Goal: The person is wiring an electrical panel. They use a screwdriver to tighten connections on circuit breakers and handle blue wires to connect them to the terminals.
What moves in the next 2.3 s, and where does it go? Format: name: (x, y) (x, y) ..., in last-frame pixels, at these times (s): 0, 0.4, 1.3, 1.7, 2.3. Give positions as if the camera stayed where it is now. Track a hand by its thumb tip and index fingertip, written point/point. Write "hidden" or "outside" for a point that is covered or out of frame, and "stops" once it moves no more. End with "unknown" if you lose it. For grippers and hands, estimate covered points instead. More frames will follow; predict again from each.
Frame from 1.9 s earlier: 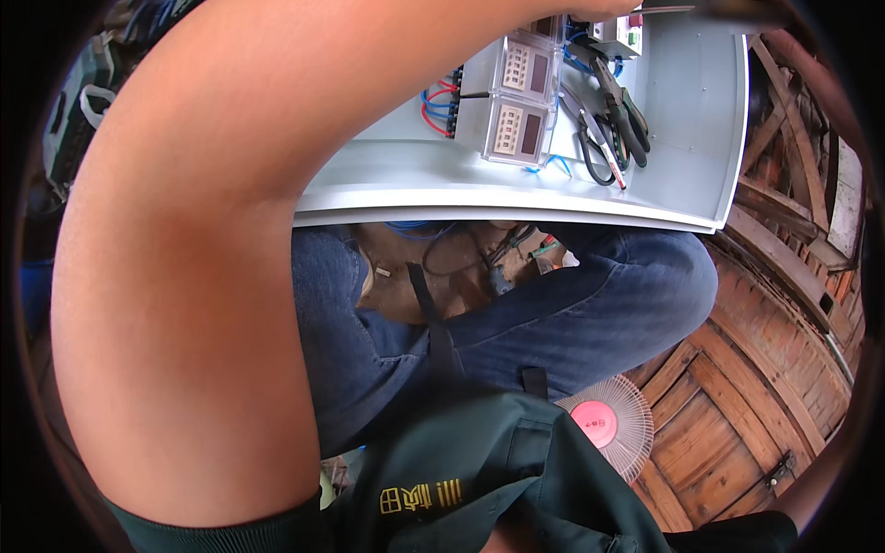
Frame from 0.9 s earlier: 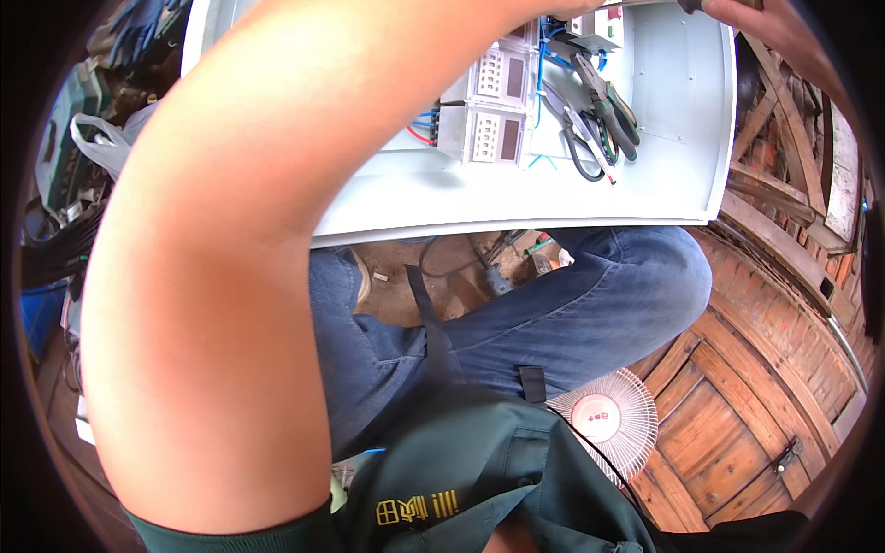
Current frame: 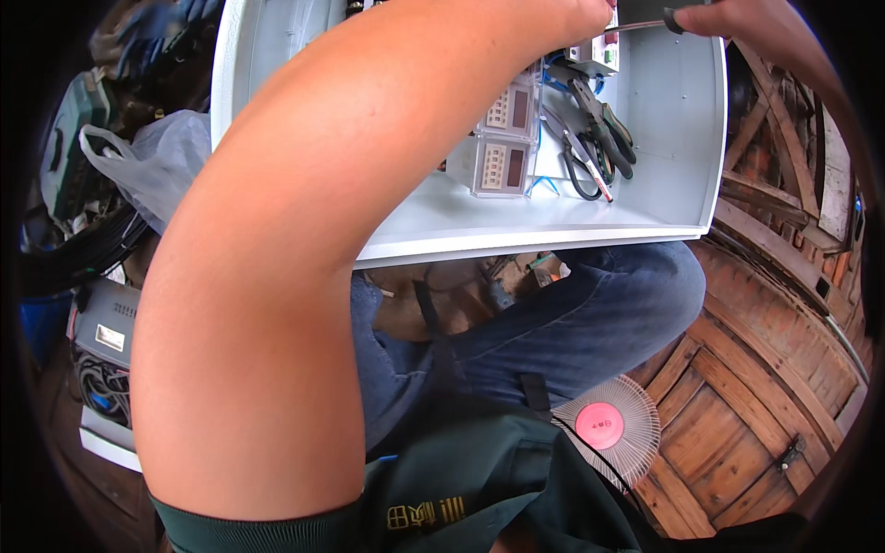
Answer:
screwdriver with black and yellow handle: (675, 21) (676, 20) (768, 66) (736, 93) (713, 102)
left hand: (584, 25)/(582, 19) (574, 35)/(583, 30) (539, 181)/(539, 174) (547, 181)/(544, 178) (569, 108)/(568, 94)
right hand: (693, 30)/(738, 37) (709, 44)/(730, 28) (770, 96)/(771, 96) (754, 122)/(755, 110) (732, 125)/(737, 113)

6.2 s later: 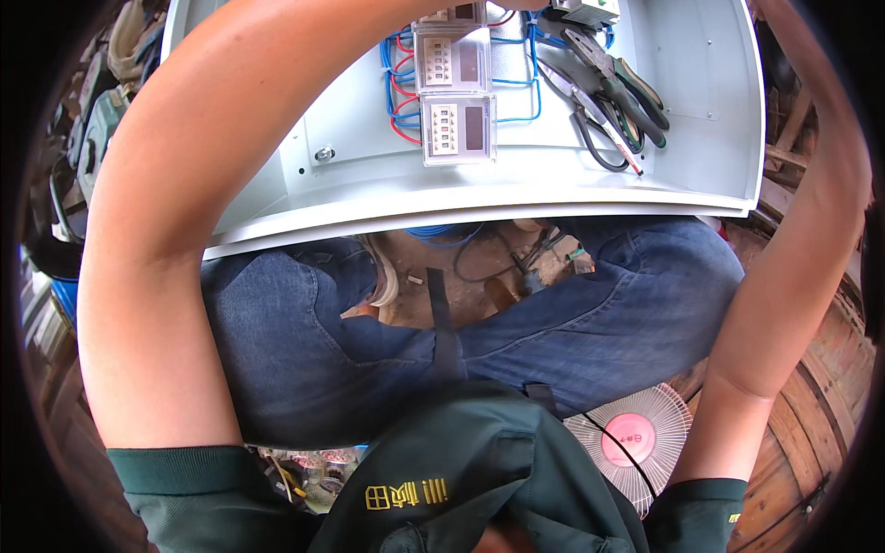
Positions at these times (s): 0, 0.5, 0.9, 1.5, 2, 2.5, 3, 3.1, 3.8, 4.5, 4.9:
left hand: outside outside outside (525, 36)/(517, 34) (523, 27)/(509, 18) (527, 28)/(521, 21) (528, 10)/(529, 24) stops

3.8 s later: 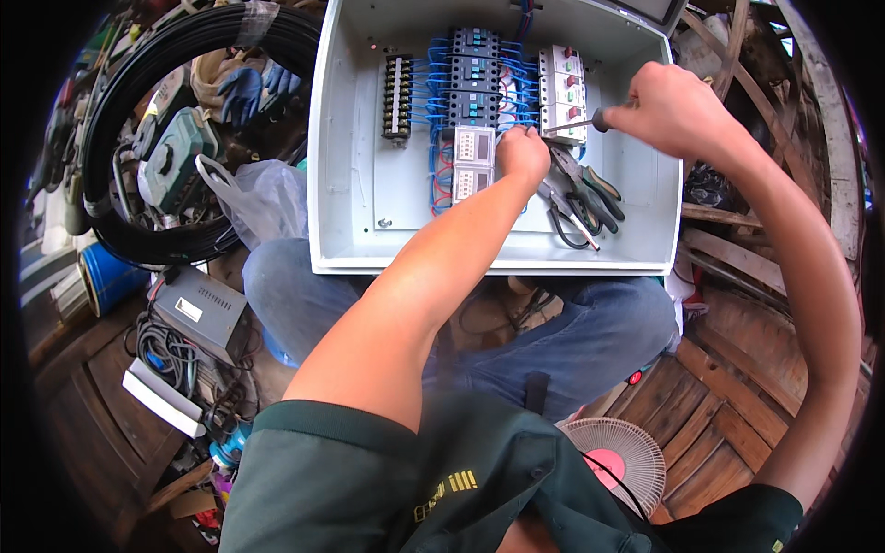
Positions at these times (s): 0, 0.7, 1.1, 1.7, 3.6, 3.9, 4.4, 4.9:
screwdriver with black and yellow handle: (600, 120) (589, 102) (584, 110) (682, 100) (555, 82) (547, 77) (548, 82) (558, 74)
short blue wire: hidden hidden hidden hidden (527, 110) (506, 104) stops
left hand: (530, 130)/(529, 137) (529, 129)/(530, 136) (528, 129)/(528, 136) (552, 166)/(546, 166) (529, 70)/(547, 41) (570, 76)/outside (535, 109)/(571, 41) (560, 108)/(557, 24)
right hand: (615, 122)/(649, 110) (611, 114)/(635, 97) (608, 112)/(632, 108) (712, 114)/(720, 100) (558, 125)/(547, 120) (533, 131)/(522, 128) (530, 144)/(522, 144) (520, 144)/(512, 138)

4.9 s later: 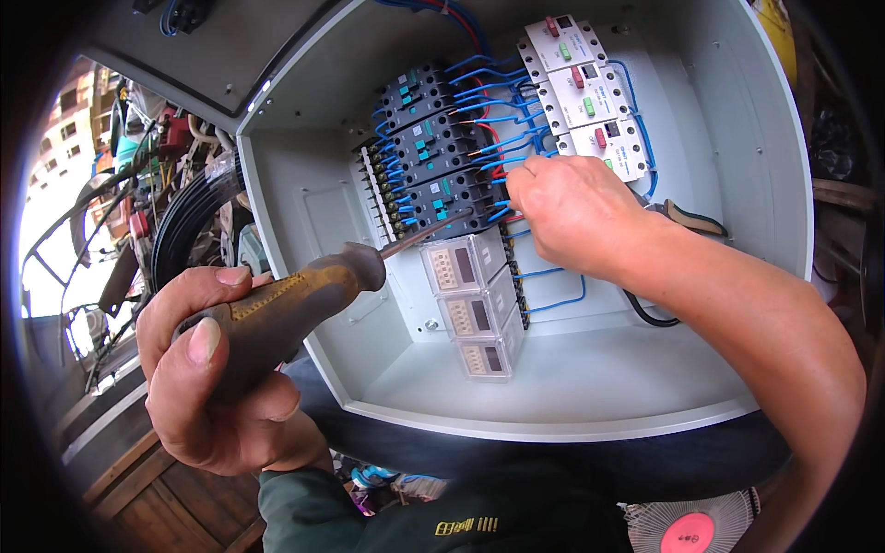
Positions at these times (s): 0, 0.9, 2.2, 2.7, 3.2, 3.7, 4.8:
screwdriver with black and yellow handle: (343, 272) (346, 281) (347, 271) (346, 284) (324, 280) (327, 293) (351, 340)
left hand: (317, 410)/(189, 301) (258, 417)/(151, 339) (325, 424)/(195, 320) (269, 406)/(133, 284) (304, 422)/(150, 253) (278, 413)/(136, 299) (113, 414)/(233, 408)
right hand: (540, 213)/(529, 203) (550, 219)/(535, 205) (544, 223)/(530, 211) (555, 204)/(555, 204) (555, 198)/(562, 203) (554, 191)/(556, 195) (560, 190)/(555, 193)

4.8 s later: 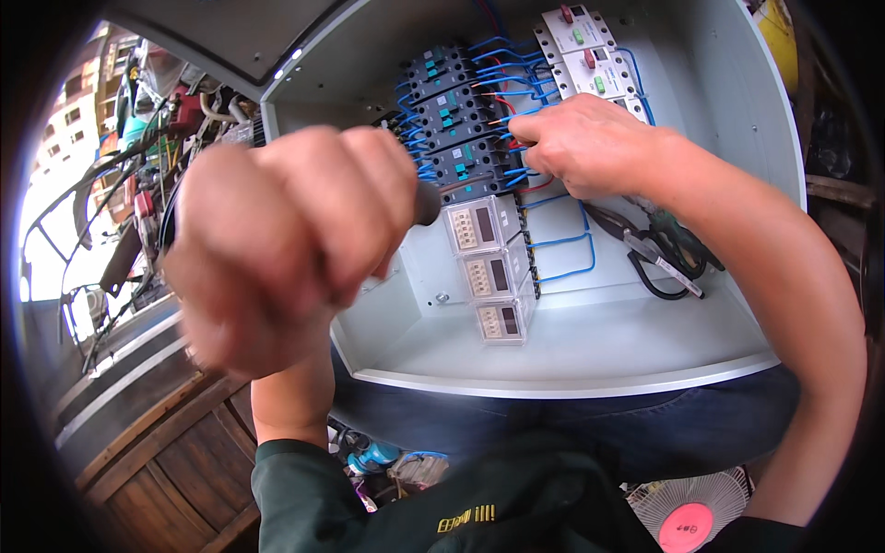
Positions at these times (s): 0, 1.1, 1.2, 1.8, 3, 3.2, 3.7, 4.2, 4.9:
screwdriver with black and yellow handle: (423, 203) (331, 224) (318, 230) (343, 198) (404, 159) (426, 170) (403, 147) (394, 167) (369, 156)
left hand: (134, 272)/(278, 285) (131, 317)/(192, 267) (73, 385)/(101, 327) (136, 337)/(172, 263) (367, 213)/(210, 110) (286, 243)/(185, 92) (310, 179)/(236, 69) (297, 272)/(235, 154) (261, 210)/(206, 132)
right hand: (571, 166)/(567, 168) (556, 164)/(547, 156) (557, 166)/(547, 155) (561, 160)/(552, 167) (556, 158)/(543, 163) (553, 158)/(538, 163) (553, 159)/(537, 161) (551, 161)/(535, 163) (564, 183)/(554, 176)

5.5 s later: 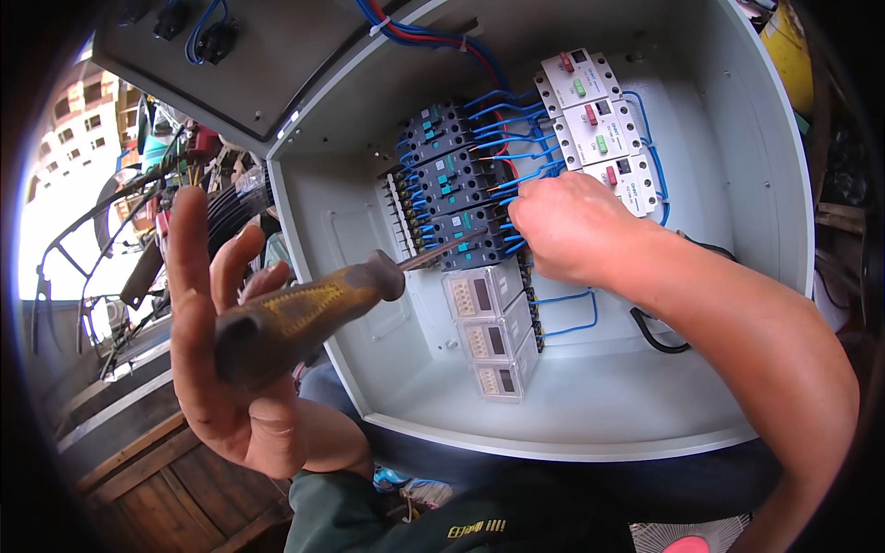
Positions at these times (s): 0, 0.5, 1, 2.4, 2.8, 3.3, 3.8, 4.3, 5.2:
screwdriver with black and yellow handle: (359, 286) (367, 295) (329, 342) (342, 335) (300, 309) (278, 331) (324, 305) (335, 310) (342, 292)
short blue wire: (507, 203) (508, 197) (513, 208) (515, 208) (532, 209) hidden hidden hidden hidden
short blue wire: hidden hidden hidden hidden (520, 185) (513, 181) (502, 189) stops
left hand: (270, 425)/(176, 297) (260, 406)/(187, 316) (101, 405)/(226, 414) (155, 305)/(238, 335) (77, 334)/(132, 364) (111, 389)/(174, 422) (134, 389)/(209, 408) (128, 391)/(212, 422) (89, 343)/(185, 381)
right hand: (552, 243)/(544, 237) (554, 237)/(543, 232) (559, 231)/(550, 226) (559, 215)/(552, 212) (546, 177)/(549, 176) (527, 199)/(544, 193) (542, 198)/(529, 197) stops

